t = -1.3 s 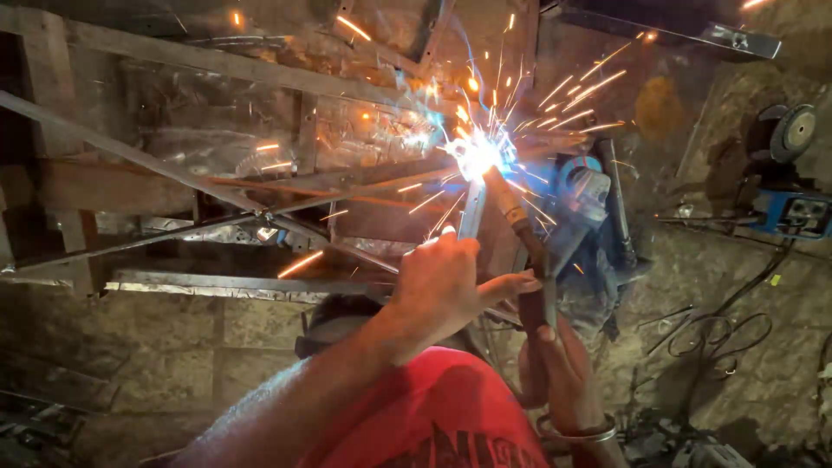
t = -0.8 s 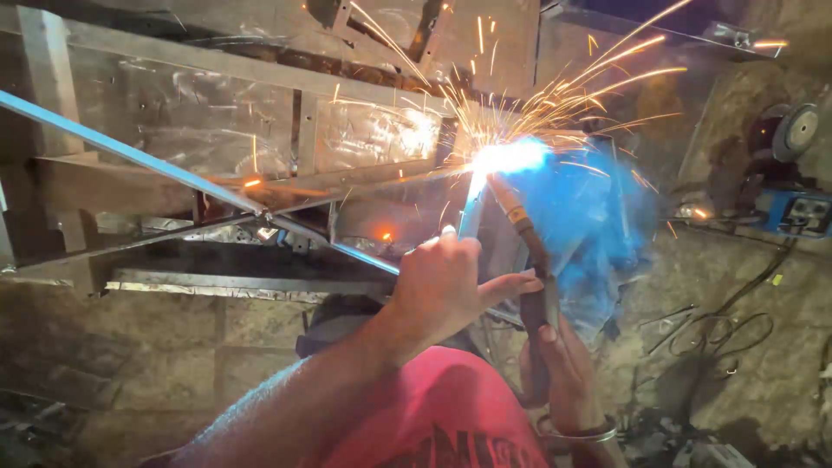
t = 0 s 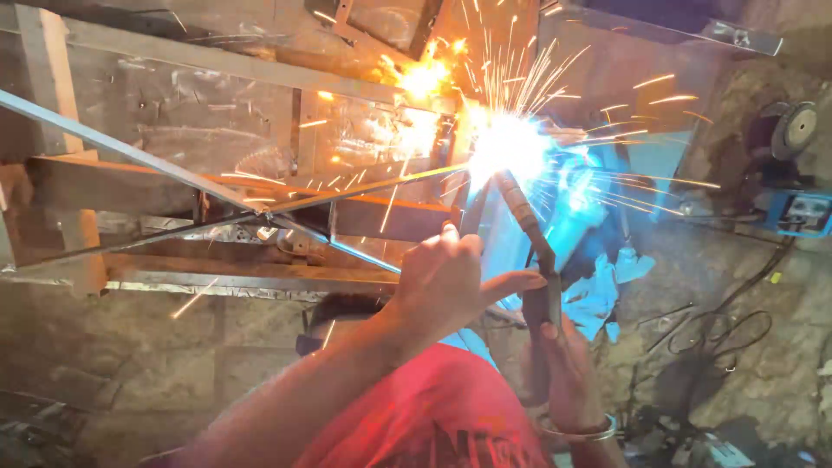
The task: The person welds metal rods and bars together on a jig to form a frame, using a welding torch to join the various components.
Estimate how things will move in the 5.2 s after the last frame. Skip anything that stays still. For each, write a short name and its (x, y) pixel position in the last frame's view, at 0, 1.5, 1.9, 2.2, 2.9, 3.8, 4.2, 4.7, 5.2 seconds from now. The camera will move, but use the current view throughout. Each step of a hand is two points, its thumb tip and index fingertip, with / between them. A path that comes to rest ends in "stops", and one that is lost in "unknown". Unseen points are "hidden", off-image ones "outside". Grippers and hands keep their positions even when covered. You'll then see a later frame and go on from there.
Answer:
black welding torch with brass nozzle: (542, 279) (643, 116) (634, 127) (637, 137) (656, 167) (341, 215) (309, 182) (305, 171) (306, 167)
left hand: (538, 290)/(463, 272) (438, 256)/(420, 221) (385, 252)/(358, 224) (384, 247)/(353, 214) (373, 249)/(354, 206) (313, 157)/(266, 80) (320, 186)/(265, 92) (321, 172)/(252, 95) (318, 157)/(264, 91)
right hand: (552, 323)/(529, 315) (632, 151)/(636, 145) (621, 158)/(643, 153) (631, 180)/(639, 179) (634, 200)/(646, 194) (325, 252)/(337, 228) (296, 208)/(304, 193) (293, 194)/(299, 190) (293, 187)/(295, 175)

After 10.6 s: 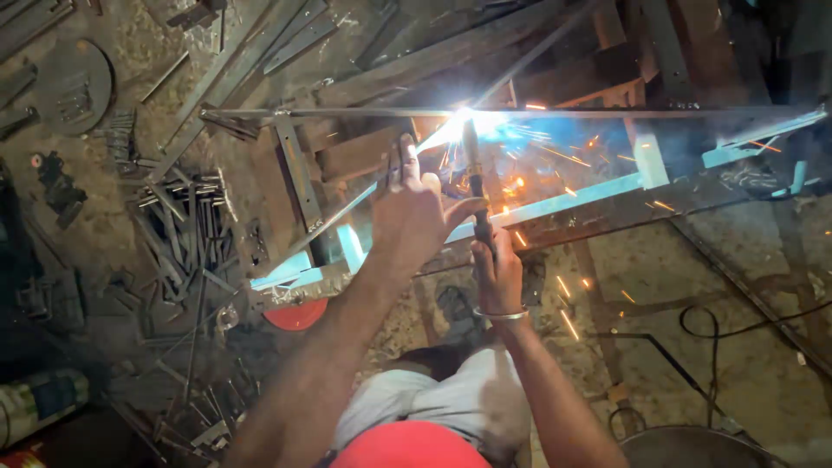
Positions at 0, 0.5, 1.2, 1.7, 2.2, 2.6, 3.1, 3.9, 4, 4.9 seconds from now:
left hand: (484, 204)/(433, 181) (484, 206)/(431, 190) (483, 204)/(438, 163) (482, 207)/(428, 184) (483, 203)/(432, 187) (477, 206)/(430, 175) (475, 205)/(434, 175) (468, 207)/(429, 183) (470, 207)/(429, 184) (476, 212)/(423, 198)

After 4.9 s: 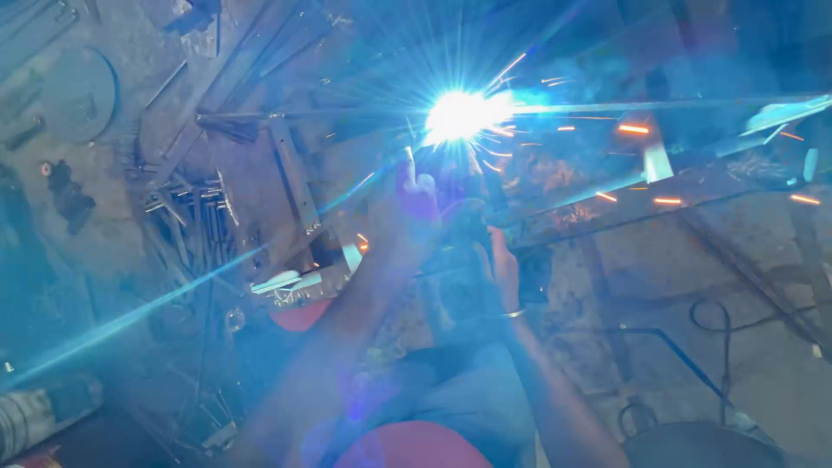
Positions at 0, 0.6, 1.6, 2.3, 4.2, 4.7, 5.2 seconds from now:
black welding torch with brass nozzle: (480, 225) (479, 228) (477, 233) (477, 234) hidden hidden outside
left hand: (475, 206)/(422, 194) (479, 208)/(422, 198) (481, 217)/(425, 188) (478, 223)/(423, 200) (503, 196)/(454, 178) (436, 91)/(415, 89) (450, 77)/(416, 82)
right hand: (474, 242)/(482, 225) (474, 245)/(484, 226) (473, 248)/(475, 240) (474, 253)/(477, 248) unknown

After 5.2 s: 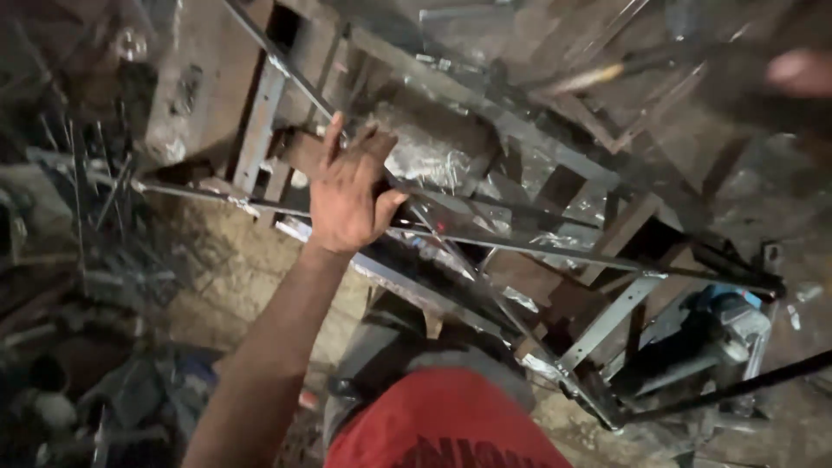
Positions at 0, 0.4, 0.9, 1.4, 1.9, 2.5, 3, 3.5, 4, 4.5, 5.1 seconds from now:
black welding torch with brass nozzle: (709, 55) (591, 167) (579, 204) (567, 206) (564, 212) (563, 216) (558, 219) (558, 228) (552, 236) (552, 231) (551, 239)
left hand: (406, 189)/(387, 131) (408, 202)/(391, 134) (407, 204)/(396, 134) (392, 200)/(385, 134) (390, 203)/(382, 135) (396, 202)/(385, 139) (396, 202)/(381, 140) (392, 210)/(384, 142) (388, 206)/(382, 146) (388, 215)/(383, 143) (392, 215)/(387, 146)
right hand: (783, 101)/(781, 129) (610, 161)/(638, 197) (592, 199)/(630, 229) (573, 202)/(640, 230) (574, 205)/(640, 238) (571, 208)/(610, 242) (566, 204)/(601, 247) (563, 222)/(610, 258) (560, 229)/(613, 272) (556, 226)/(604, 262) (561, 233)/(597, 266)

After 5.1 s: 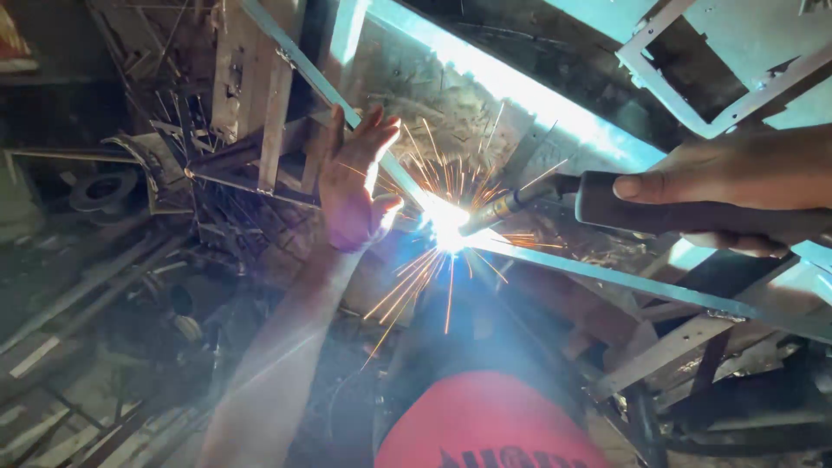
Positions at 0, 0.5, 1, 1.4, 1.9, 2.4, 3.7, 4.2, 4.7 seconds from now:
black welding torch with brass nozzle: (602, 199) (596, 203) (595, 204) (591, 202) (588, 202) (588, 191) (594, 178) (671, 134) outside
left hand: (396, 198)/(393, 125) (396, 200)/(392, 126) (395, 201)/(391, 125) (398, 204)/(391, 126) (390, 206)/(382, 128) (387, 203)/(378, 128) (386, 209)/(374, 130) (395, 194)/(386, 114) (461, 153)/(450, 99)
right hand: (611, 191)/(669, 226) (596, 198)/(657, 234) (601, 203)/(679, 239) (598, 201)/(675, 234) (593, 196)/(668, 233) (597, 185)/(677, 214) (608, 177)/(652, 201) (752, 164)/(802, 205) outside

